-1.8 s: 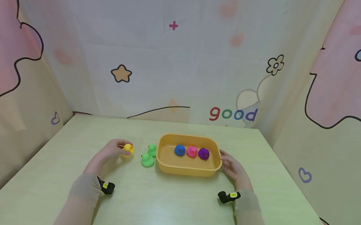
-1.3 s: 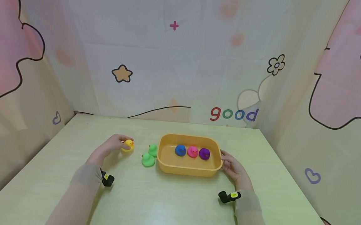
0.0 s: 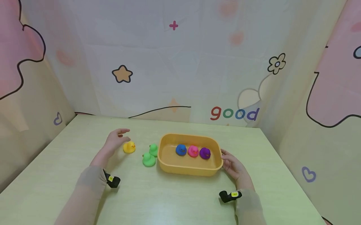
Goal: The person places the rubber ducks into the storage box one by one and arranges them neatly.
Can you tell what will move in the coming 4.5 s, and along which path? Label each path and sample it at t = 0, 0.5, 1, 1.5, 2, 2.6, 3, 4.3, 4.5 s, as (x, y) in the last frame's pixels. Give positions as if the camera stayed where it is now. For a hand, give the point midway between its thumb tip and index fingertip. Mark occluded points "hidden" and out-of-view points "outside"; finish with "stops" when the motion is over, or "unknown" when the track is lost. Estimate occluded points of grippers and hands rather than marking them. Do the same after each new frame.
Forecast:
yellow rubber duck: (129, 148) (129, 148) (130, 147) (130, 146) (130, 144) (137, 131) (152, 130) (206, 153) (207, 155)
left hand: (135, 133) (135, 136) (137, 143) (138, 144) (138, 141) (145, 129) (159, 128) (209, 151) (210, 153)

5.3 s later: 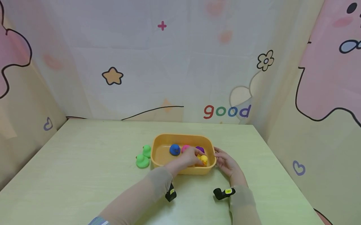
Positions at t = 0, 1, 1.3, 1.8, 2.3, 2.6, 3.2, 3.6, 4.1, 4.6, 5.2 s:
green rubber duck: (147, 151) (147, 151) (147, 151) (147, 151) (147, 151) (147, 151) (147, 151) (147, 150) (146, 149) (136, 145) (133, 147)
left hand: (205, 157) (203, 159) (203, 159) (194, 150) (168, 136) (157, 137) (153, 143) (153, 146) (150, 144) (140, 141) (138, 143)

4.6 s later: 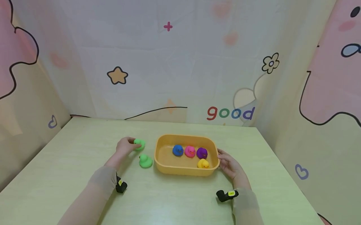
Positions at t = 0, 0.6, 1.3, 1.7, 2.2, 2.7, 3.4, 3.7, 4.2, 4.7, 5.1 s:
green rubber duck: (139, 145) (136, 147) (136, 147) (136, 147) (136, 147) (135, 144) (142, 134) (151, 132) (172, 139) (189, 150) (191, 156)
left hand: (143, 141) (141, 143) (140, 140) (141, 143) (142, 144) (141, 140) (147, 132) (155, 131) (175, 137) (191, 148) (194, 154)

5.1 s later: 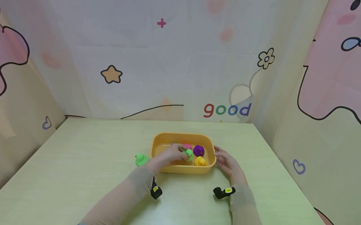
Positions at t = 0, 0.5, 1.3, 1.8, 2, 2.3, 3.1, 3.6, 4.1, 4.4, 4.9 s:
green rubber duck: (142, 160) (142, 160) (142, 160) (142, 160) (142, 160) (142, 160) (142, 160) (142, 160) (138, 152) (135, 149) (134, 151)
left hand: (191, 152) (191, 156) (189, 156) (168, 141) (158, 139) (146, 140) (146, 153) (147, 155) (143, 148) (141, 146) (140, 150)

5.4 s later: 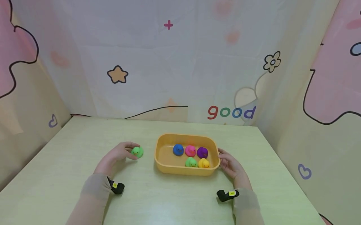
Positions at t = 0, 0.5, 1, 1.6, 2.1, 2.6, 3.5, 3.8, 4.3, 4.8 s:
green rubber duck: (138, 152) (136, 149) (135, 142) (142, 139) (156, 136) (168, 141) (180, 152) (180, 154) (180, 158) (180, 161)
left hand: (144, 149) (143, 146) (142, 140) (149, 137) (161, 135) (172, 139) (184, 150) (184, 152) (184, 156) (183, 158)

